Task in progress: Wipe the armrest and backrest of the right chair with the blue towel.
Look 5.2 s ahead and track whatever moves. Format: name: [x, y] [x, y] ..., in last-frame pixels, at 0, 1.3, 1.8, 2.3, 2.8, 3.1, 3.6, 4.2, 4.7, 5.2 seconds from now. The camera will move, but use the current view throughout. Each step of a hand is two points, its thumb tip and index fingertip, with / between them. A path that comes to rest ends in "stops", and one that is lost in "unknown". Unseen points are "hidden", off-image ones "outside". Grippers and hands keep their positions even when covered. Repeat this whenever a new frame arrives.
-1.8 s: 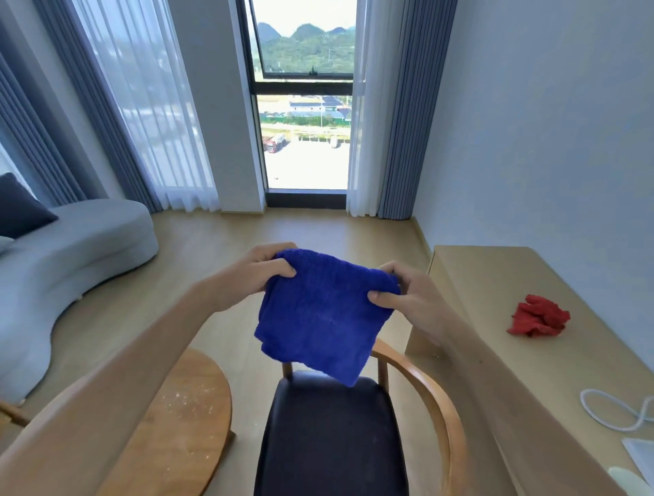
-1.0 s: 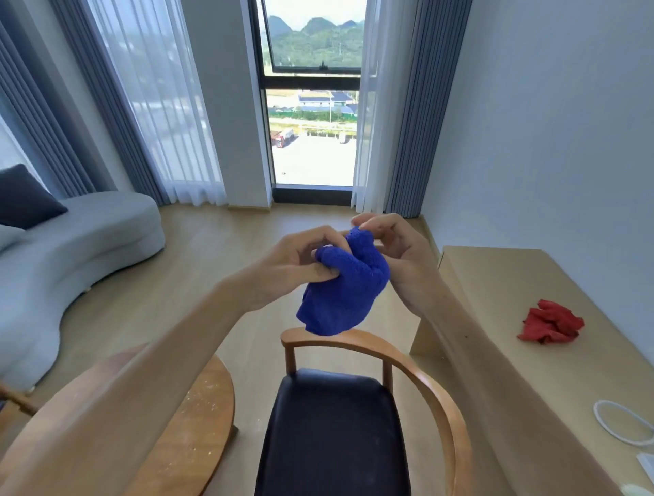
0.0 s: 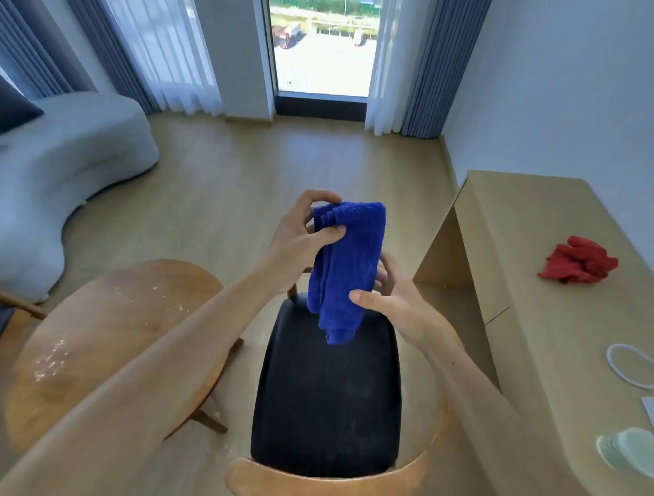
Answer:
blue towel: [347, 268] [330, 388] [335, 383] [337, 379] [378, 354] [322, 444] [348, 373] [372, 368] [378, 424] [350, 390]
left hand: [343, 229]/[343, 203] [297, 364]/[293, 346] [296, 364]/[291, 346] [297, 363]/[292, 344] [298, 363]/[293, 344] [297, 364]/[293, 345] [297, 364]/[293, 345] [298, 375]/[294, 352] [293, 394]/[290, 365] [272, 392]/[272, 385]
right hand: [347, 291]/[357, 250] [324, 384]/[313, 378] [315, 390]/[318, 367] [331, 385]/[319, 364] [374, 354]/[369, 335] [318, 444]/[303, 452] [345, 378]/[332, 363] [373, 378]/[357, 358] [381, 430]/[364, 444] [343, 380]/[338, 360]

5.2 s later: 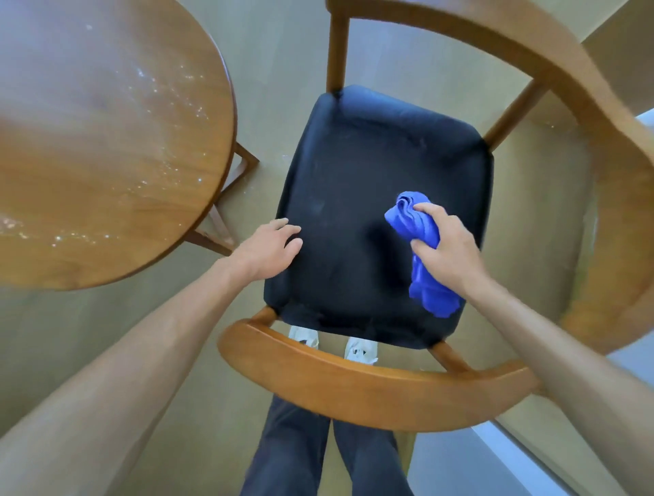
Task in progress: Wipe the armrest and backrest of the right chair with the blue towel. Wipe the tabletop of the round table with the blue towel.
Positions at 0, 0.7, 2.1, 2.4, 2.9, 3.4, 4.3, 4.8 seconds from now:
blue towel: [425, 253] [358, 392] [65, 425] hidden hidden hidden outside [51, 141]
left hand: [297, 236]/[297, 225] [281, 284]/[283, 271] unknown
right hand: [416, 237]/[414, 203] [325, 379]/[336, 351] unknown

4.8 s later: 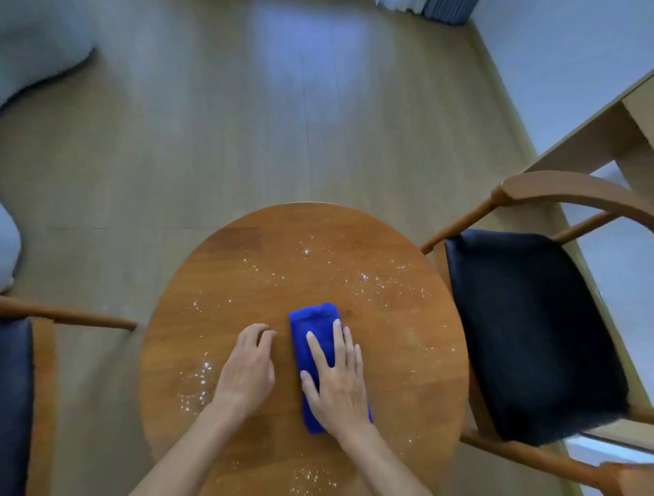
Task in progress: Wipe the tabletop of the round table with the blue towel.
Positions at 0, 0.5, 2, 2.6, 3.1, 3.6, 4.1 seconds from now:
blue towel: [327, 368] [358, 294] [297, 267] [286, 263] [335, 270] [233, 266] [259, 301]
left hand: [260, 363]/[272, 340] [289, 344]/[287, 319] [294, 340]/[289, 316] [289, 335]/[286, 323] [358, 260]/[350, 228] [245, 250]/[229, 224] [274, 290]/[266, 257]
right hand: [306, 373]/[315, 337] [339, 295]/[340, 269] [290, 274]/[277, 258] [299, 263]/[294, 239] [368, 279]/[371, 260] [367, 280]/[375, 261] [371, 282]/[376, 262]

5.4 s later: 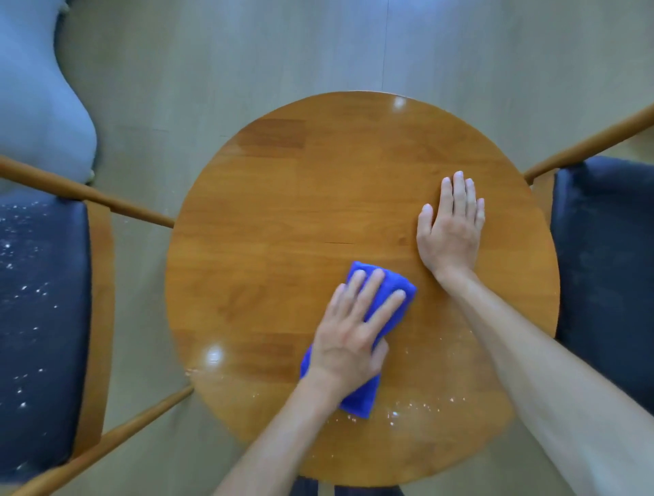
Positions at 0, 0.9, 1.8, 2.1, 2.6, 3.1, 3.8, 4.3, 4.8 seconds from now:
blue towel: [358, 337] [356, 304] [403, 335] [464, 352] [495, 344] [335, 333] [262, 322] [403, 378] [325, 411]
left hand: [372, 334]/[390, 288] [272, 287]/[262, 251] [274, 289]/[259, 253] [274, 289]/[260, 253] [273, 290]/[259, 253] [311, 299]/[301, 253] [276, 298]/[266, 261] [430, 356]/[404, 310] [336, 394]/[338, 350]
right hand: [430, 206]/[449, 183] [317, 294]/[343, 265] [387, 342]/[383, 313] [441, 332]/[462, 309] [472, 327]/[491, 304] [440, 335]/[445, 296] [472, 328]/[476, 295] [502, 332]/[486, 296] [491, 332]/[486, 299]

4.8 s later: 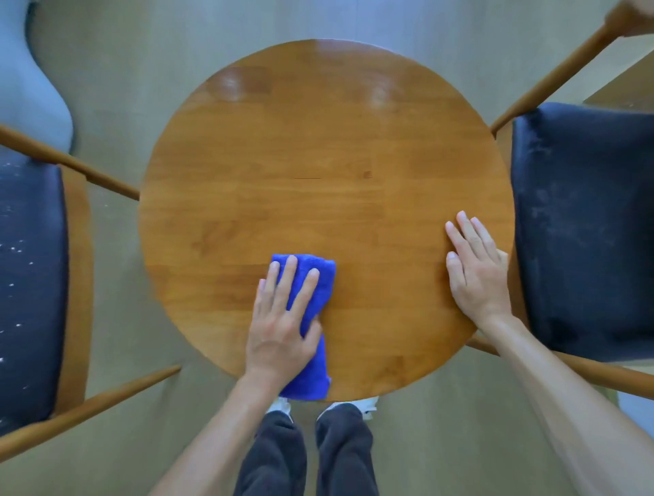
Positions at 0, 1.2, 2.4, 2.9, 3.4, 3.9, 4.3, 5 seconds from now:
blue towel: [297, 326] [207, 252] [404, 246] [433, 188] [308, 185] [221, 114] [357, 90] [441, 221]
left hand: [309, 316]/[309, 274] [223, 239]/[207, 200] [353, 218]/[346, 181] [239, 230]/[220, 200] [237, 220]/[220, 200] [238, 236]/[222, 203] [240, 235]/[224, 197] [235, 232]/[224, 200]
right hand: [453, 251]/[449, 225] [440, 251]/[452, 225] [430, 233]/[444, 202] [412, 180]/[425, 154] [294, 191]/[280, 158] [197, 114]/[197, 87] [342, 84]/[352, 62] [420, 206]/[444, 189]

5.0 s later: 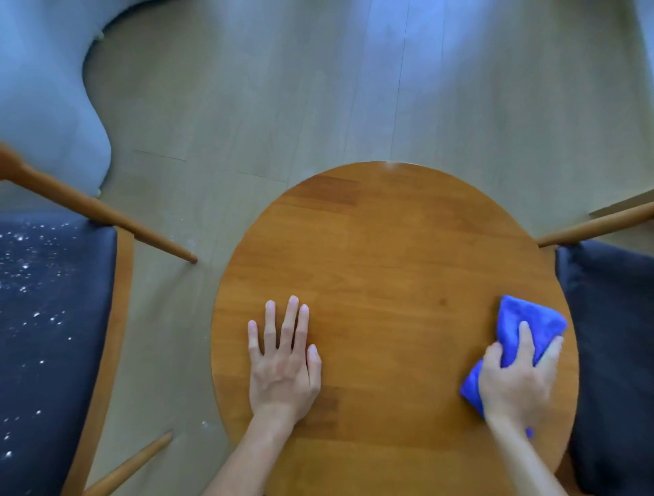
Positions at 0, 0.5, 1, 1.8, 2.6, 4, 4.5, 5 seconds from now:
blue towel: [514, 363] [319, 403] [378, 469] [493, 486] [558, 404] [405, 394] [401, 405] hidden
left hand: [309, 347]/[299, 307] [337, 387]/[319, 336] [399, 485]/[424, 440] [526, 479]/[512, 433] [340, 385]/[325, 345] [324, 388]/[330, 374] [325, 386]/[324, 353] unknown
right hand: [495, 344]/[514, 327] [377, 399]/[374, 354] [464, 390]/[472, 359] [572, 443]/[559, 404] [537, 372]/[553, 353] [381, 371]/[390, 330] [378, 370]/[398, 353] unknown

